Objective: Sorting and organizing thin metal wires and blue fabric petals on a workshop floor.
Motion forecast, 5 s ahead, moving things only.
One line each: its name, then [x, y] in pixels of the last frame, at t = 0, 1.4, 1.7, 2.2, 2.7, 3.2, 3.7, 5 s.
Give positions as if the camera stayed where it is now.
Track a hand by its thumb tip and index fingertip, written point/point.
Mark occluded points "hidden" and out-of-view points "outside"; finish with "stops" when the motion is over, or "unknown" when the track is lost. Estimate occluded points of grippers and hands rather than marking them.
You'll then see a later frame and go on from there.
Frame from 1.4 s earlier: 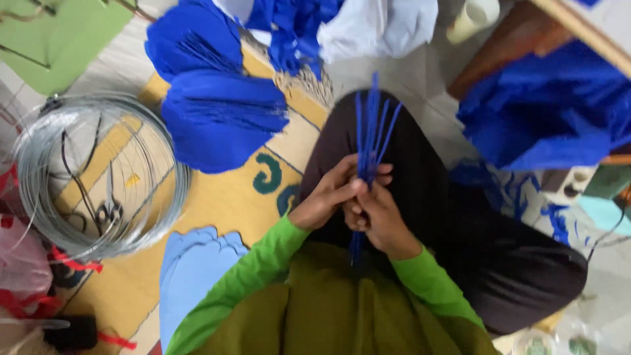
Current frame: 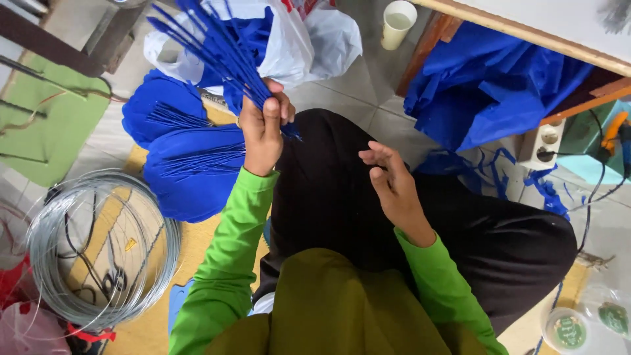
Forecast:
bundle of blue-wrapped wires: [237, 71] [271, 47] [311, 36] [426, 79] [459, 113] [468, 130] [448, 127] [419, 115]
left hand: [269, 98]/[279, 87] [297, 103]/[307, 102] [315, 110]/[328, 111] [385, 156]/[396, 160] [407, 172]/[412, 177] [411, 181]/[412, 184] [405, 176]/[415, 190] [419, 174]/[419, 158]
right hand: [373, 167]/[369, 142] [365, 164]/[360, 138] [396, 123]/[393, 83] [548, 78]/[531, 25] outside [626, 76]/[599, 72] [616, 52]/[594, 62] [441, 104]/[444, 94]

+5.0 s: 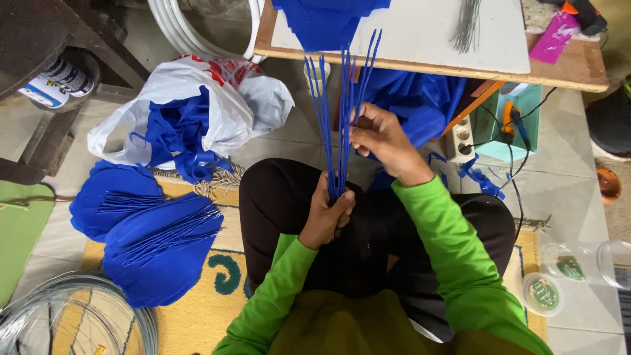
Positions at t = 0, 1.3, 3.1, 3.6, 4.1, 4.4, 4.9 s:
bundle of blue-wrapped wires: [336, 143] [300, 145] [217, 136] [223, 138] [217, 136] [217, 129] [231, 115]
pair of blue-wrapped wires: hidden [334, 114] hidden outside outside outside [313, 103]
left hand: [351, 189]/[348, 176] [313, 175]/[320, 174] [265, 180]/[272, 181] [269, 180]/[278, 180] [265, 180]/[272, 179] [266, 175]/[273, 175] [251, 144]/[262, 146]
right hand: [345, 131]/[345, 123] [327, 138]/[324, 140] unknown

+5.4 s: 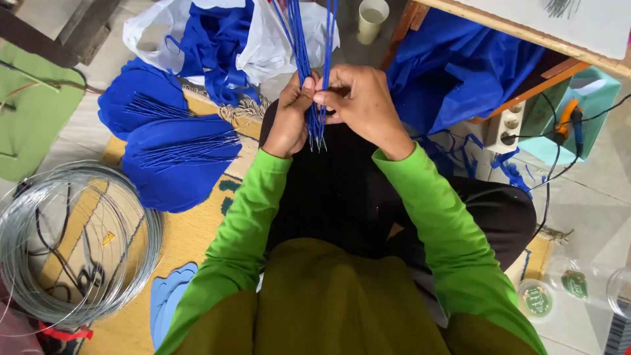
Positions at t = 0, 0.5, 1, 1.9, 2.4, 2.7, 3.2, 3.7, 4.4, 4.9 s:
bundle of blue-wrapped wires: [304, 61] [304, 66] [306, 72] [304, 27] [272, 56] [287, 32] [306, 39] [304, 40] [295, 36] [282, 30]
pair of blue-wrapped wires: [327, 61] [323, 68] [323, 73] hidden hidden hidden hidden hidden hidden hidden
left hand: [310, 81]/[320, 86] [310, 84]/[321, 87] [309, 85]/[322, 85] [315, 103]/[310, 105] [298, 114]/[301, 118] [280, 107]/[300, 115] [293, 104]/[301, 110] [292, 100]/[303, 105] [288, 98]/[301, 103] [286, 96]/[301, 106]
right hand: [315, 100]/[321, 95] [315, 104]/[326, 103] [314, 105]/[326, 98] [260, 50]/[257, 34] [224, 69]/[238, 87] [249, 48]/[249, 52] outside outside outside outside

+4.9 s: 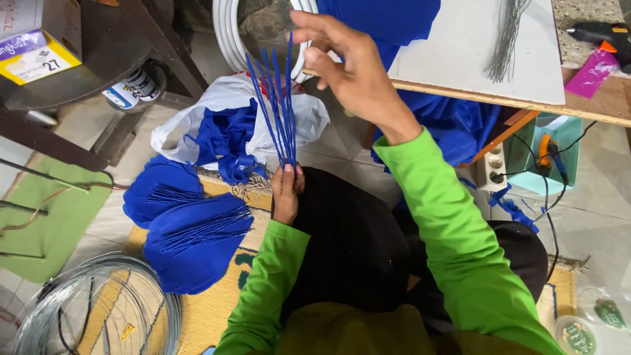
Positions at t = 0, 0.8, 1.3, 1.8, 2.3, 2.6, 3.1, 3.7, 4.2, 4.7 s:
bundle of blue-wrapped wires: [280, 118] [278, 117] [272, 122] [217, 123] [256, 113] [261, 117] [327, 121] [364, 153] [365, 155] [376, 153]
pair of blue-wrapped wires: hidden hidden [262, 109] [306, 99] [458, 29] [456, 22] [498, 55] stops
left hand: [289, 166]/[302, 172] [283, 165]/[296, 172] [281, 165]/[292, 170] [255, 158]/[270, 159] [280, 159]/[291, 160] [285, 160]/[294, 162] [334, 165]/[344, 171] [361, 189]/[372, 189] [363, 190]/[373, 188] [368, 192]/[378, 193]
right hand: [306, 56]/[296, 12] [276, 72]/[267, 51] [278, 119]/[276, 112] [316, 102]/[310, 101] [465, 23]/[466, 32] [456, 21]/[468, 20] [363, 125]/[361, 107] [383, 152]/[377, 153] [380, 155]/[384, 155] [379, 156]/[379, 155]

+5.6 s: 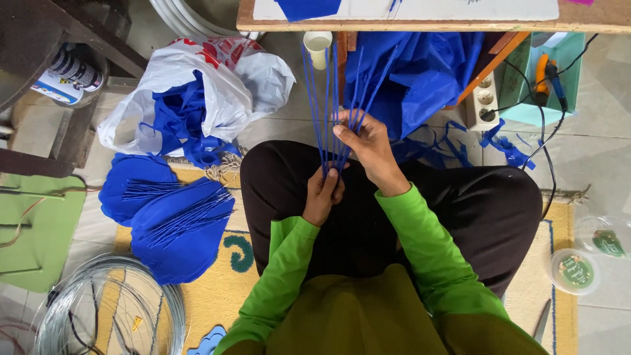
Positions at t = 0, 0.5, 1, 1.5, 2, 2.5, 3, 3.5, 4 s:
bundle of blue-wrapped wires: [337, 120] [344, 118] [352, 116] [366, 117] [362, 111] [326, 112] [312, 111] [313, 114] [296, 113]
left hand: [332, 169]/[345, 166] [335, 170]/[349, 166] [332, 171]/[352, 175] [335, 172]/[357, 183] [341, 172]/[353, 185] [330, 165]/[344, 174] [321, 165]/[335, 172] [320, 167]/[333, 176] [311, 168]/[326, 174]
right hand: [334, 128]/[337, 122] [327, 136]/[333, 139] [330, 131]/[333, 126] [341, 123]/[332, 124] [335, 127]/[332, 114] [358, 110]/[347, 87] outside outside outside

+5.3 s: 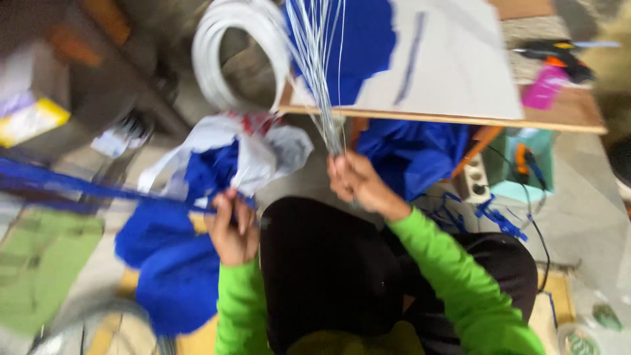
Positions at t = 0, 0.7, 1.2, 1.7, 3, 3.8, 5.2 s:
bundle of blue-wrapped wires: [108, 189] [160, 226] [206, 222] [189, 236] [246, 239] [248, 239] [273, 231]
bundle of thin silver wires: [325, 104] [220, 210] [218, 228] [227, 232] [287, 242] [285, 244] [290, 247]
left hand: [216, 200]/[227, 190] [239, 223]/[236, 215] [256, 234]/[258, 227] [258, 248]/[265, 244] [301, 268]/[308, 263] [299, 265]/[305, 260] [299, 260]/[311, 267]
right hand: [342, 155]/[339, 178] [268, 237]/[275, 244] [271, 249]/[270, 246] [280, 275]/[272, 256] [298, 193]/[289, 182] [294, 210]/[296, 203] [288, 236]/[293, 228]

